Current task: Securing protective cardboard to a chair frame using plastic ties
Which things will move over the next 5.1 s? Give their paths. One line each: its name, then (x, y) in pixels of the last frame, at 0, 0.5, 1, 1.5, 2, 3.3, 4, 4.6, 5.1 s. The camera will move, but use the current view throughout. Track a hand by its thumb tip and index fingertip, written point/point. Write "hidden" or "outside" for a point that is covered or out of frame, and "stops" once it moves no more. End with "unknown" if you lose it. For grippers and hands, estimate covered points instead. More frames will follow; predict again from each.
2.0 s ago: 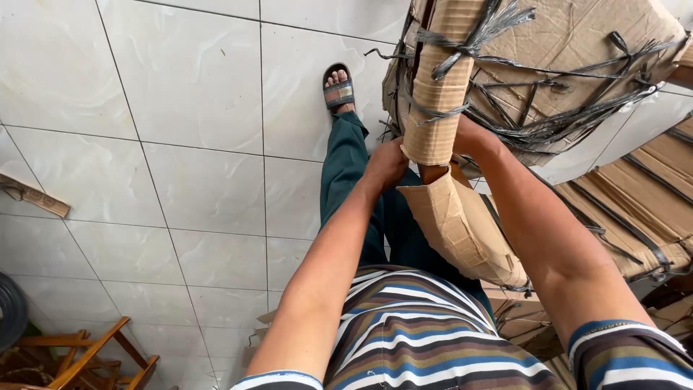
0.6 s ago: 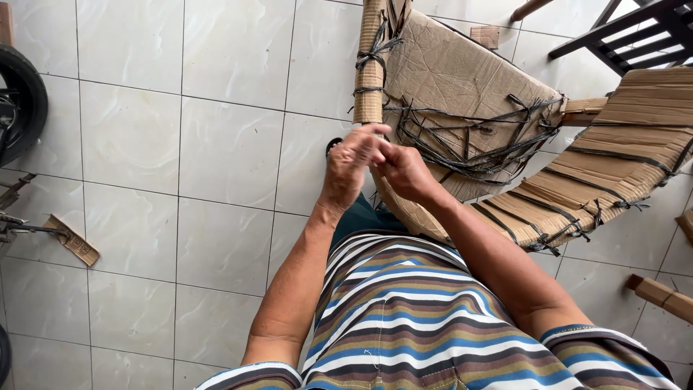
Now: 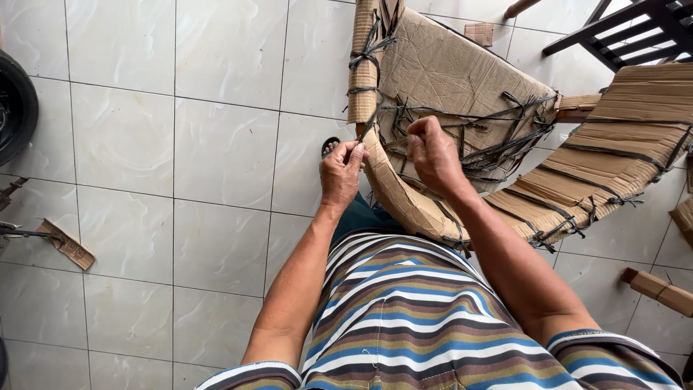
black plastic tie: (368, 128) (377, 147) (373, 148) (365, 154) (368, 158) (374, 141) (360, 127) (365, 130) (370, 142)
left hand: (361, 144)/(365, 148) (382, 148)/(384, 159) (366, 139)/(362, 153) (358, 136)/(356, 133) (378, 161)/(370, 168) (381, 147)/(381, 146) (373, 134)/(368, 132) (370, 151)/(360, 125) (364, 148)/(364, 133)
right hand: (411, 141)/(409, 134) (380, 144)/(379, 131) (373, 156)/(372, 141) (373, 163)/(372, 161) (373, 155)/(373, 156) (397, 117)/(384, 131) (376, 148)/(377, 144) (375, 143)/(371, 140) (377, 150)/(377, 152)

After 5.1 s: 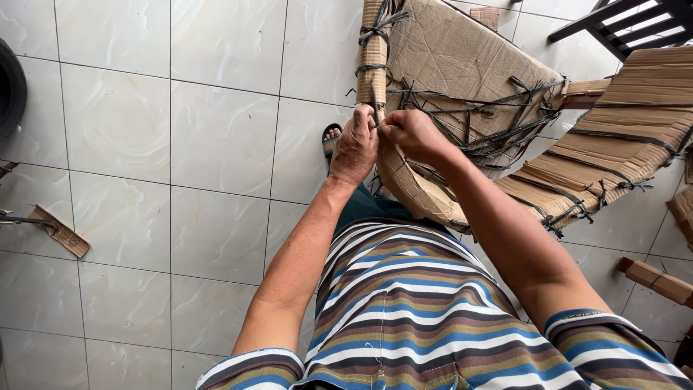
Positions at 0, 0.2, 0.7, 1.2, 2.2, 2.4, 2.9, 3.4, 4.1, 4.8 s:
cardboard-wrapped wooden chair: (476, 119) (476, 119) (476, 119) (476, 119) (481, 104) (475, 96) (477, 106) (471, 117) (464, 121) (460, 114)
left hand: (372, 130)/(372, 114) (374, 128)/(376, 127) (379, 132)/(377, 131) (365, 148)/(364, 150) (374, 96)/(349, 65) (375, 92)/(349, 62) (379, 94)/(352, 66) (380, 95)/(353, 68) (419, 144)/(422, 138) (427, 138)/(429, 131)
right hand: (384, 133)/(385, 135) (384, 125)/(383, 130) (383, 125)/(384, 128) (398, 122)/(398, 126) (422, 164)/(416, 156) (414, 157)/(409, 146) (429, 126)/(431, 115) (479, 128)/(479, 122) (459, 150)/(456, 146) (394, 131)/(390, 115)

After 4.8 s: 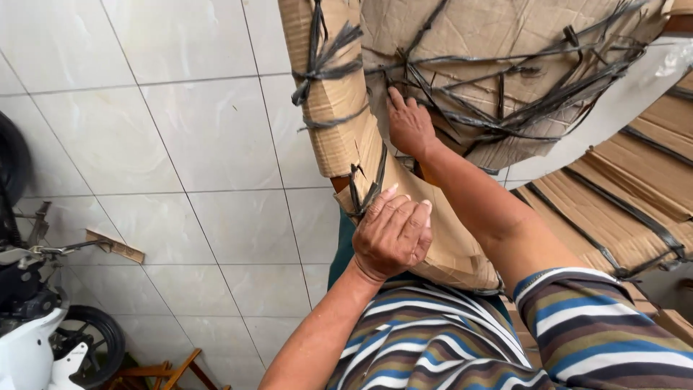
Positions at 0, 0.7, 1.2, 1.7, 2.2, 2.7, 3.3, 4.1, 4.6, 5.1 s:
black plastic tie: (406, 87) (427, 96) (404, 159) (415, 160) (443, 212) (428, 276) (417, 286) (411, 269) (432, 241) (391, 252)
left hand: (425, 220)/(428, 205) (369, 268)/(367, 258) (378, 209)/(373, 196) (379, 207)/(374, 213) (353, 303)/(355, 313) (436, 296)/(432, 277) (428, 295)/(433, 291) (396, 262)/(399, 250) (397, 254)/(399, 247) (396, 250)/(396, 250)
right hand: (397, 124)/(389, 100) (444, 113)/(443, 108) (407, 160)/(401, 165) (426, 157)/(436, 163) (506, 189)/(506, 192) (430, 310)/(434, 302) (421, 267)/(421, 268) (443, 285)/(446, 291) (501, 233)/(492, 240) (405, 273)/(405, 254)

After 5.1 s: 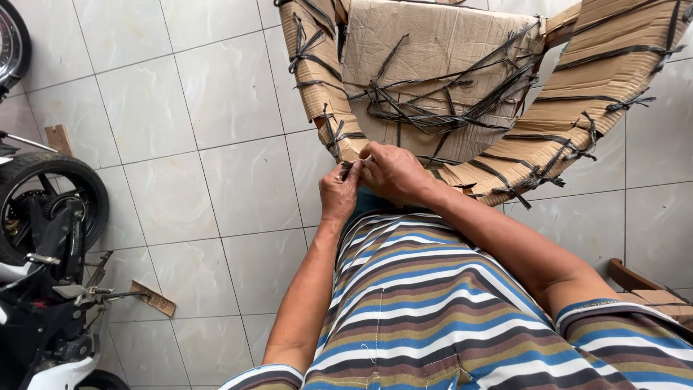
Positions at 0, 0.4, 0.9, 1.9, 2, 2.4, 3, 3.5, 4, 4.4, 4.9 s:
black plastic tie: (355, 164) (351, 165) (357, 174) (363, 168) (366, 166) (377, 159) (355, 157) (344, 152) (352, 145) (348, 152) (358, 162)
left hand: (358, 161)/(362, 168) (346, 146)/(348, 166) (342, 152)/(338, 144) (350, 188)/(347, 195) (351, 190)/(349, 195) (359, 157)/(368, 159) (367, 161)/(368, 162) (358, 152)/(356, 148) (361, 171)/(348, 145) (358, 173)/(345, 148) (355, 171)/(353, 156)
right hand: (363, 168)/(362, 156) (356, 174)/(357, 170) (363, 174)/(367, 176) (378, 150)/(381, 149) (389, 147)/(393, 147) (408, 148)/(410, 149) (369, 150)/(360, 143) (362, 159)/(362, 158) (361, 157)/(361, 153) (359, 168)/(359, 165) (364, 164)/(365, 165)

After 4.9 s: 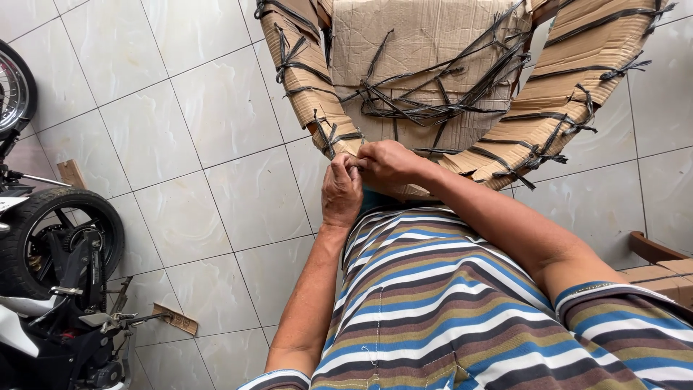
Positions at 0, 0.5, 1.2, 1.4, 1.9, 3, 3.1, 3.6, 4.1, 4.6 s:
black plastic tie: hidden hidden hidden hidden hidden (434, 121) (435, 119) (432, 58) (442, 126) (450, 116)
left hand: (352, 171)/(348, 157) (360, 171)/(355, 171) (348, 190)/(341, 185) (334, 206)/(330, 204) (343, 140)/(308, 141) (335, 140)/(309, 135) (336, 141)/(309, 136) (338, 140)/(312, 139) (433, 115)/(446, 118) (368, 136)/(390, 134)
right hand: (359, 163)/(361, 165) (359, 161)/(361, 166) (388, 136)/(385, 130) (386, 191)/(390, 167) (392, 202)/(400, 183) (456, 124)/(458, 121) (458, 122)/(459, 121) (465, 52)/(455, 39) (483, 141)/(460, 125) (513, 96)/(501, 86)

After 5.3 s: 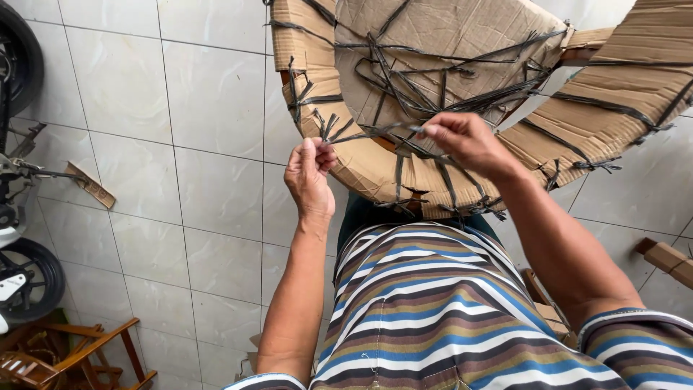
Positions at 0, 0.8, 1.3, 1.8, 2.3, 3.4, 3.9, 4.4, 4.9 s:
black plastic tie: (374, 132) (371, 125) (376, 140) (387, 136) (395, 158) (369, 183) (362, 188) (363, 178) (352, 185)
left hand: (306, 142)/(319, 141) (352, 182)/(353, 186) (342, 184)/(344, 193) (310, 237)/(316, 243) (328, 254)/(332, 259) (364, 186)/(369, 181) (367, 187)/(369, 191) (356, 175)/(363, 178) (338, 170)/(348, 176)
right hand: (430, 131)/(422, 138) (377, 134)/(368, 135) (394, 133)/(396, 137) (442, 126)/(445, 136) (435, 167)/(438, 167) (368, 182)/(369, 184) (372, 199)/(366, 187) (376, 181)/(368, 169) (360, 195)/(360, 191)

